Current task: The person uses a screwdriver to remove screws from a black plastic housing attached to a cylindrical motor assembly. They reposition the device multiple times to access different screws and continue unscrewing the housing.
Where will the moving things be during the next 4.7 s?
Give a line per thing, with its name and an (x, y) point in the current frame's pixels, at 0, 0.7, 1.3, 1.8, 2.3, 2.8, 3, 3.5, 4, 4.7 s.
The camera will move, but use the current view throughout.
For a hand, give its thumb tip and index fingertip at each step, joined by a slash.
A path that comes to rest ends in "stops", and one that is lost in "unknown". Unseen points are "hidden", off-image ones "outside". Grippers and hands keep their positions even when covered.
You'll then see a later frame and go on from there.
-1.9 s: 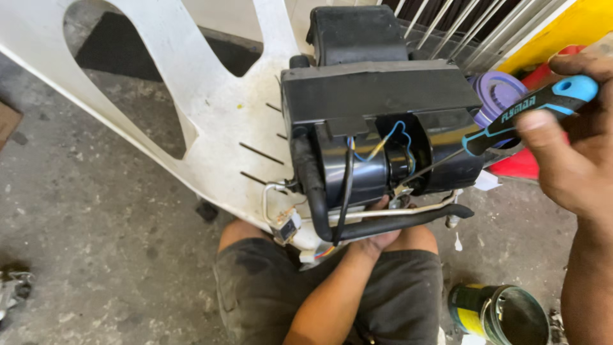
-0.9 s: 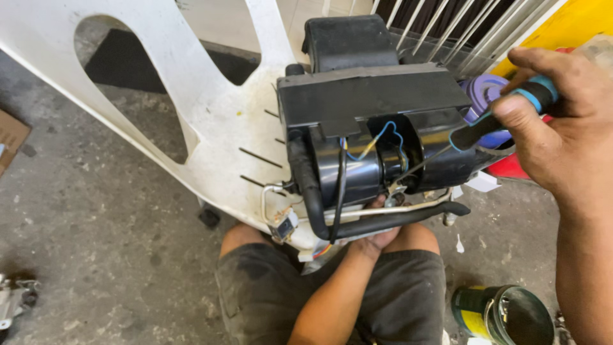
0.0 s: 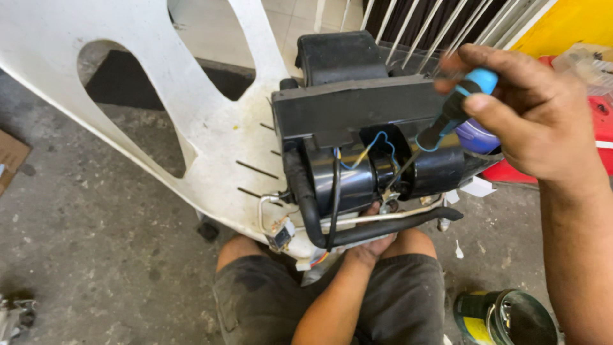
blue and black screwdriver: (441, 129) (443, 139) (452, 138) (451, 140) (451, 142) (445, 132) (452, 132) (442, 126) stops
left hand: (395, 216)/(393, 207) (394, 220)/(400, 211) (379, 212)/(383, 204) (375, 209)/(376, 198) (373, 209)/(372, 199) (371, 208)/(374, 203) (369, 209)/(376, 205) (371, 210)/(378, 205) (390, 225)/(394, 217) (387, 217)/(391, 213)
right hand: (469, 104)/(467, 56) (448, 119)/(463, 68) (461, 117)/(483, 61) (463, 123)/(480, 71) (455, 123)/(478, 63) (446, 111)/(465, 62) (465, 113)/(452, 58) (434, 97)/(469, 64) (438, 97)/(453, 53) (438, 106)/(457, 54)

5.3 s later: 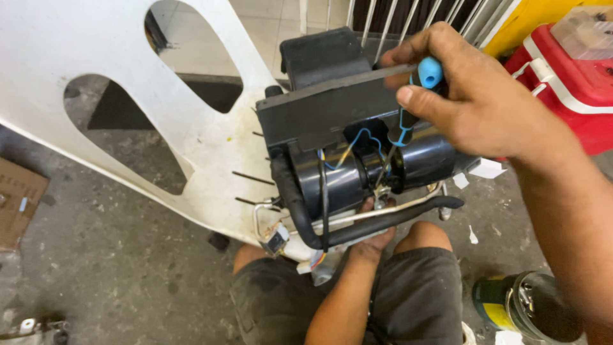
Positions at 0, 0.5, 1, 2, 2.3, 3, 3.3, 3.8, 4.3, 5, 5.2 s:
blue and black screwdriver: (403, 127) (451, 106) (460, 186) (468, 252) (450, 260) (495, 196) (475, 173) (473, 170) (455, 167) (419, 154) (423, 147)
black blower motor housing: (355, 135) (345, 140) (333, 155) (343, 150) (343, 150) (344, 142) stops
left hand: (370, 201)/(378, 197) (355, 202)/(366, 196) (348, 217)/(362, 217) (425, 243)/(425, 244) (424, 252)/(427, 260) (360, 206)/(369, 200) (363, 203)/(374, 193) (365, 203)/(372, 193) (363, 202)/(369, 195) (372, 196)/(372, 189) (379, 202)/(384, 192)
right hand: (390, 91)/(402, 63) (460, 69)/(472, 57) (451, 257)/(453, 253) (453, 244)/(456, 241) (432, 254)/(433, 245) (534, 185)/(535, 169) (522, 164)/(521, 149) (531, 157)/(524, 144) (544, 162)/(520, 145) (485, 112)/(461, 114) (471, 103)/(458, 105)

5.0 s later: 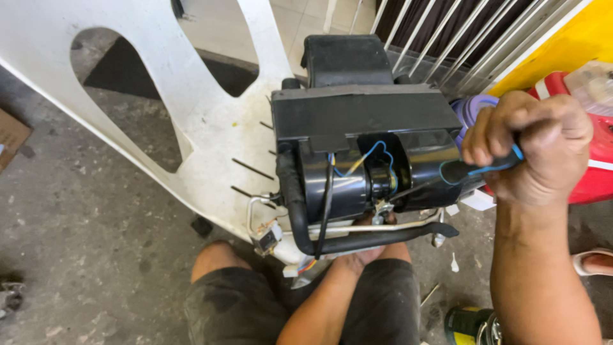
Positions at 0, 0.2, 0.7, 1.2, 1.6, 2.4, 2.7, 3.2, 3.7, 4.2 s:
blue and black screwdriver: (462, 170) (468, 163) (466, 154) (472, 153) (474, 160) (469, 180) (488, 188) (480, 179) (458, 162) (449, 167)
left hand: (375, 207)/(376, 201) (382, 214)/(388, 206) (366, 212)/(375, 202) (371, 210)/(379, 207) (367, 216)/(376, 206) (370, 209)/(373, 208) (370, 211)/(374, 207) (364, 209)/(369, 205) (370, 206)/(373, 204) (372, 208)/(376, 205)
right hand: (551, 137)/(516, 135) (539, 124)/(512, 126) (490, 118)/(513, 84) (495, 139)/(534, 59) (501, 133)/(523, 82) (509, 147)/(505, 108) (529, 150)/(548, 89) (512, 145)/(501, 100) (484, 144)/(488, 81) (467, 132)/(475, 82)

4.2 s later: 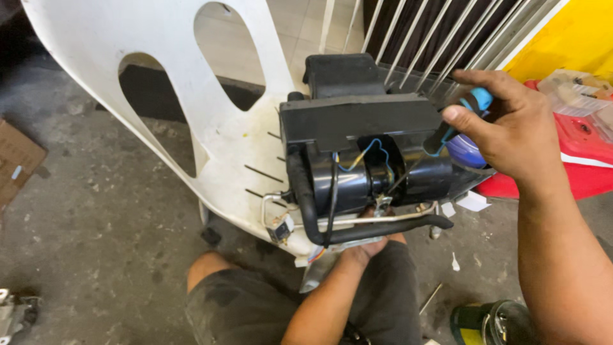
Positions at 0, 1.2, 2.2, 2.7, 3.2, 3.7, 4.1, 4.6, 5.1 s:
right hand: (450, 109)/(452, 72) (461, 112)/(458, 80) (450, 122)/(461, 76) (443, 121)/(457, 82) (438, 122)/(446, 83) (443, 105)/(453, 82) (447, 119)/(458, 83) (432, 110)/(471, 81) (446, 106)/(468, 88)

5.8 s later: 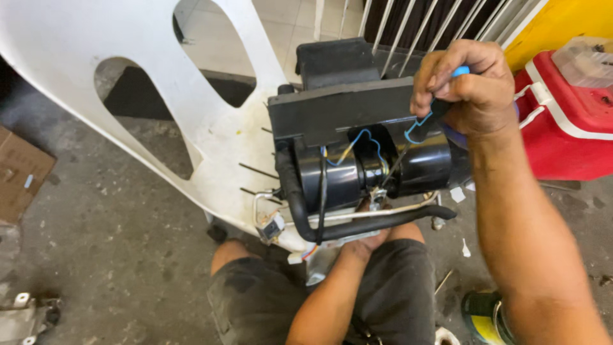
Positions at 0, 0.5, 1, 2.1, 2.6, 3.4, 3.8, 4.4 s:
blue and black screwdriver: (421, 127) (419, 123) (414, 127) (423, 133) (431, 147) (399, 133) (387, 114) (387, 134)
left hand: (375, 204)/(381, 199) (369, 200)/(373, 202) (370, 199)/(372, 201) (365, 193)/(371, 191) (365, 191)/(372, 189) (365, 191)/(375, 190) (364, 190)/(373, 191) (381, 197)/(385, 195)
right hand: (438, 85)/(436, 83) (440, 60)/(424, 70) (429, 66)/(416, 80) (459, 60)/(454, 90) (498, 90)/(477, 112) (434, 79)/(423, 102) (403, 33)/(390, 48) (410, 38)/(396, 35)

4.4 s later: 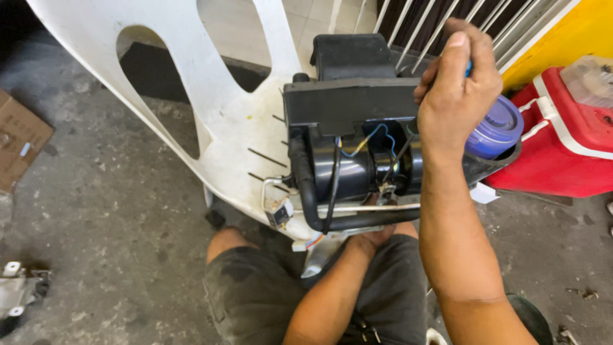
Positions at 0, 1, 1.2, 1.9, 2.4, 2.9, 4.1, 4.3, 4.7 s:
blue and black screwdriver: (414, 134) (419, 127) (419, 126) (410, 122) (554, 245) hidden hidden hidden (434, 259)
black blower motor housing: (373, 136) (372, 141) (372, 139) (375, 147) (337, 145) (358, 171) stops
left hand: (387, 202)/(391, 200) (373, 199)/(380, 200) (381, 201)/(388, 201) (374, 204)/(381, 204) (361, 218)/(374, 216) (340, 220)/(345, 212) (307, 256)/(302, 251) (359, 263)/(361, 252) (441, 253)/(448, 255)
right hand: (451, 41)/(434, 38) (430, 55)/(409, 63) (440, 50)/(426, 69) (418, 41)/(412, 61) (543, 204)/(540, 215) (411, 269)/(409, 265) (407, 243)/(409, 252) (407, 244)/(408, 250) (421, 250)/(424, 246)

